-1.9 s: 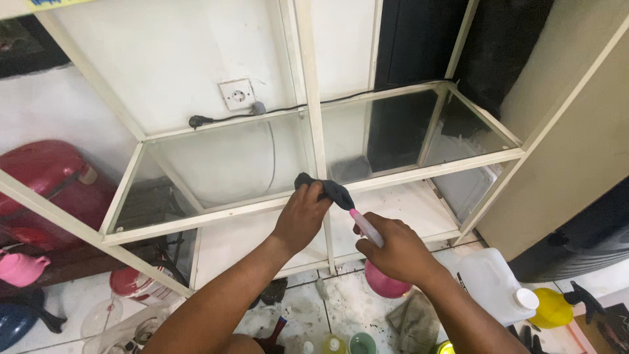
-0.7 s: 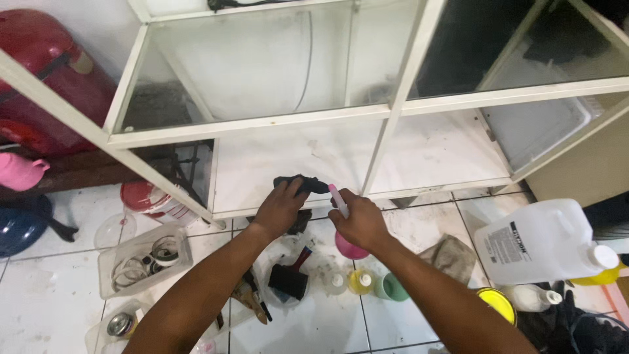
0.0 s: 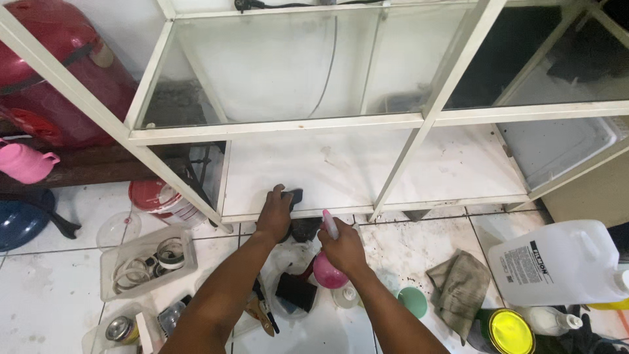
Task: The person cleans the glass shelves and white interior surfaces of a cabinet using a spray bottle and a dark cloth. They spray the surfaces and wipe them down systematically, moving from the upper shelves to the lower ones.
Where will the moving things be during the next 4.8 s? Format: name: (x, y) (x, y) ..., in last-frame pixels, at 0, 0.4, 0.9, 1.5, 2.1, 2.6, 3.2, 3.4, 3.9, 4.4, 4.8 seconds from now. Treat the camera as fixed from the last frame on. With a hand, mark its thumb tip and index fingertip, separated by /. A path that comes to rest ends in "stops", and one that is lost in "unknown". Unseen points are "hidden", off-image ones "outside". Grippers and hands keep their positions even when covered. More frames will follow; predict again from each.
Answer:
dark cloth: (291, 198) (286, 194) (276, 185) (292, 177) (269, 183) (283, 190) (291, 278) (298, 302) (311, 303) (318, 303) (298, 303)
pink spray bottle: (330, 259) (331, 259) (346, 258) (354, 260) (350, 262) (340, 261) (334, 310) (338, 324) (355, 325) (365, 322) (345, 348)
left hand: (285, 205)/(289, 196) (288, 219)/(290, 201) (291, 200)/(279, 189) (292, 200)/(295, 188) (275, 197)/(272, 193) (291, 211)/(291, 195) (291, 238)/(300, 240) (297, 263)/(316, 271) (324, 264)/(309, 269) (319, 269)/(304, 272) (301, 270)/(305, 276)
right hand: (322, 231)/(322, 232) (322, 230)/(322, 231) (336, 229)/(335, 233) (343, 233)/(341, 232) (336, 236)/(332, 230) (326, 232)/(325, 229) (314, 293)/(294, 259) (320, 322)/(311, 304) (336, 328)/(325, 307) (332, 322)/(325, 297) (317, 327)/(310, 292)

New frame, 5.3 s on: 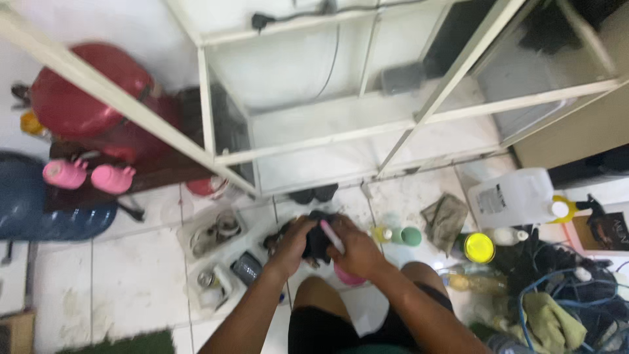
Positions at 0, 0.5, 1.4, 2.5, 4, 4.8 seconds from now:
dark cloth: (317, 239) (328, 234) (343, 226) (302, 208) (289, 173) (306, 163)
pink spray bottle: (345, 261) (361, 261) (371, 249) (346, 241) (336, 228) (364, 222)
left hand: (314, 217)/(319, 215) (332, 225)/(327, 220) (341, 220)/(338, 216) (310, 210)/(302, 205) (301, 189)/(294, 175) (316, 177)/(310, 163)
right hand: (327, 248)/(326, 228) (343, 249)/(341, 236) (357, 241)/(357, 215) (338, 230)/(337, 217) (330, 211)/(331, 210) (363, 205)/(361, 207)

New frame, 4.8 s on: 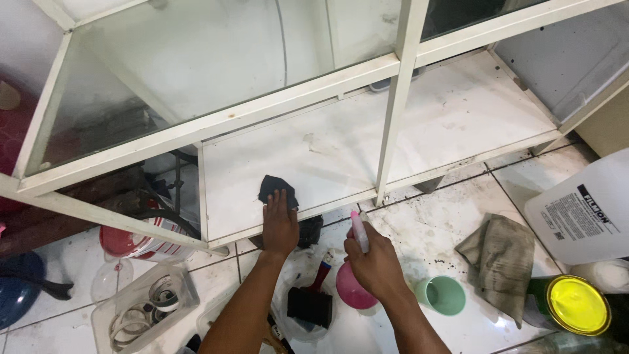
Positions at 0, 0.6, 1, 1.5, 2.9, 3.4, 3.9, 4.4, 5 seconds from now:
dark cloth: (277, 192) (304, 157) (306, 141) (260, 144) (224, 163) (242, 198) (240, 189) (230, 197) (262, 193)
pink spray bottle: (358, 271) (353, 243) (367, 246) (364, 253) (336, 250) (306, 268) (324, 296) (335, 294) (352, 287)
left hand: (292, 209)/(284, 191) (306, 182)/(313, 159) (319, 163)/(316, 140) (278, 156)/(264, 137) (230, 172)/(220, 157) (257, 218)/(250, 197) (258, 205)/(247, 189) (251, 208)/(235, 195) (274, 220)/(269, 191)
right hand: (352, 242)/(351, 246) (343, 230)/(340, 205) (358, 236)/(357, 210) (350, 248)/(350, 218) (322, 247)/(320, 213) (293, 262)/(295, 242) (305, 264)/(313, 267) (317, 261)/(319, 255) (338, 259)/(334, 252)

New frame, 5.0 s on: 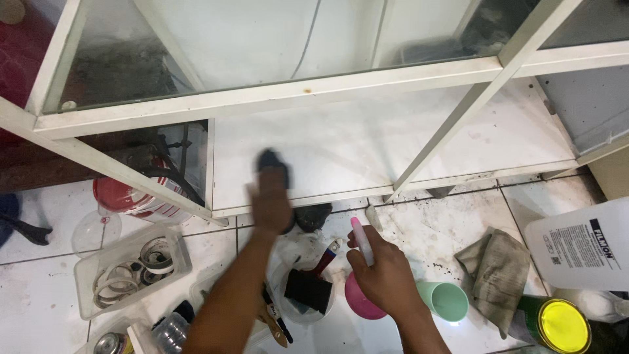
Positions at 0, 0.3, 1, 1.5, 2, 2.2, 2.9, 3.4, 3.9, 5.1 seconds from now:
dark cloth: (272, 168) (242, 175) (253, 151) (312, 166) (290, 169) (283, 162) (242, 150) (362, 164) (307, 165) (406, 157)
pink spray bottle: (366, 281) (357, 286) (383, 282) (372, 278) (356, 257) (353, 249) (375, 261) (377, 273) (415, 291) (492, 269)
left hand: (280, 198)/(280, 168) (265, 195)/(250, 175) (268, 168)/(255, 150) (323, 190)/(322, 168) (306, 192)/(297, 168) (300, 186)/(292, 161) (259, 166)/(244, 149) (364, 192)/(370, 169) (316, 185)/(314, 167) (411, 178)/(407, 157)
right hand: (356, 253)/(351, 244) (346, 260)/(346, 253) (372, 273)/(370, 255) (362, 273)/(357, 255) (349, 251)/(342, 236) (346, 248)/(336, 232) (372, 263)/(356, 242) (370, 265)/(364, 247) (408, 265)/(402, 253) (484, 241)/(485, 238)

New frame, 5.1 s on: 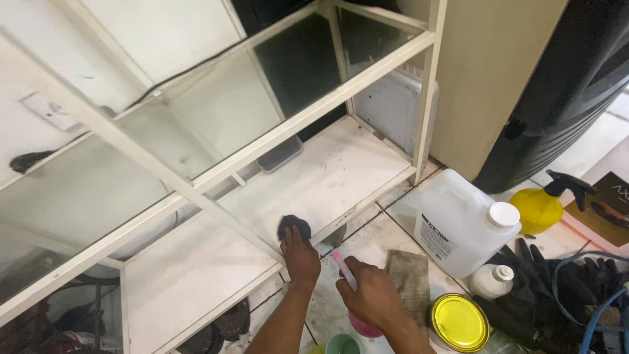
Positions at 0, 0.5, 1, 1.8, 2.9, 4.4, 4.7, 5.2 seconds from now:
dark cloth: (294, 229) (291, 221) (289, 221) (281, 205) (324, 206) (286, 189) (294, 178) (292, 210)
pink spray bottle: (362, 307) (372, 296) (350, 273) (349, 265) (379, 268) (409, 238) (409, 244) (385, 258)
left hand: (307, 244)/(296, 228) (310, 235)/(294, 220) (306, 235)/(287, 220) (302, 216)/(288, 201) (337, 231)/(330, 207) (301, 200)/(293, 192) (307, 191)/(298, 174) (306, 223)/(295, 209)
right hand: (343, 285)/(347, 280) (354, 273)/(359, 270) (332, 261)/(333, 243) (334, 255)/(329, 227) (366, 239)/(369, 234) (375, 199)/(387, 204) (377, 206)/(384, 211) (350, 218)/(357, 225)

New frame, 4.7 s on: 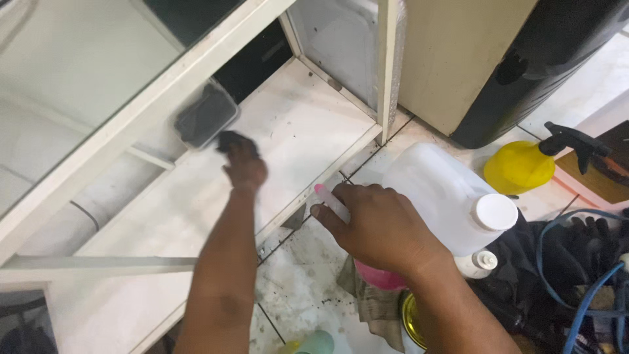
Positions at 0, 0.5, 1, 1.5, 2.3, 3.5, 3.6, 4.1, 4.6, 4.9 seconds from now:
dark cloth: (237, 146) (237, 190) (224, 170) (230, 175) (238, 182) hidden hidden hidden hidden (256, 281)
pink spray bottle: (369, 251) (335, 281) (335, 272) (328, 269) (320, 249) (324, 272) (330, 278) outside outside (322, 340)
small clear plastic box with dark contents: (206, 115) (206, 115) (206, 115) (206, 115) (206, 114) (239, 138) (258, 154) (284, 263) (272, 332) outside
left hand: (257, 160)/(243, 140) (256, 204)/(241, 188) (231, 171)/(211, 148) (216, 162)/(202, 142) (221, 149)/(195, 140) (239, 174)/(236, 169) (253, 183)/(249, 181) (265, 277)/(268, 255) (259, 320)/(260, 303) (270, 281)/(257, 278)
right hand: (320, 206)/(335, 202) (278, 236)/(297, 232) (285, 240)/(305, 238) (288, 245)/(296, 228) (295, 244)/(297, 230) (281, 257)/(294, 236) (281, 254)/(296, 236) (294, 329)/(308, 303) outside (287, 323)/(289, 288)

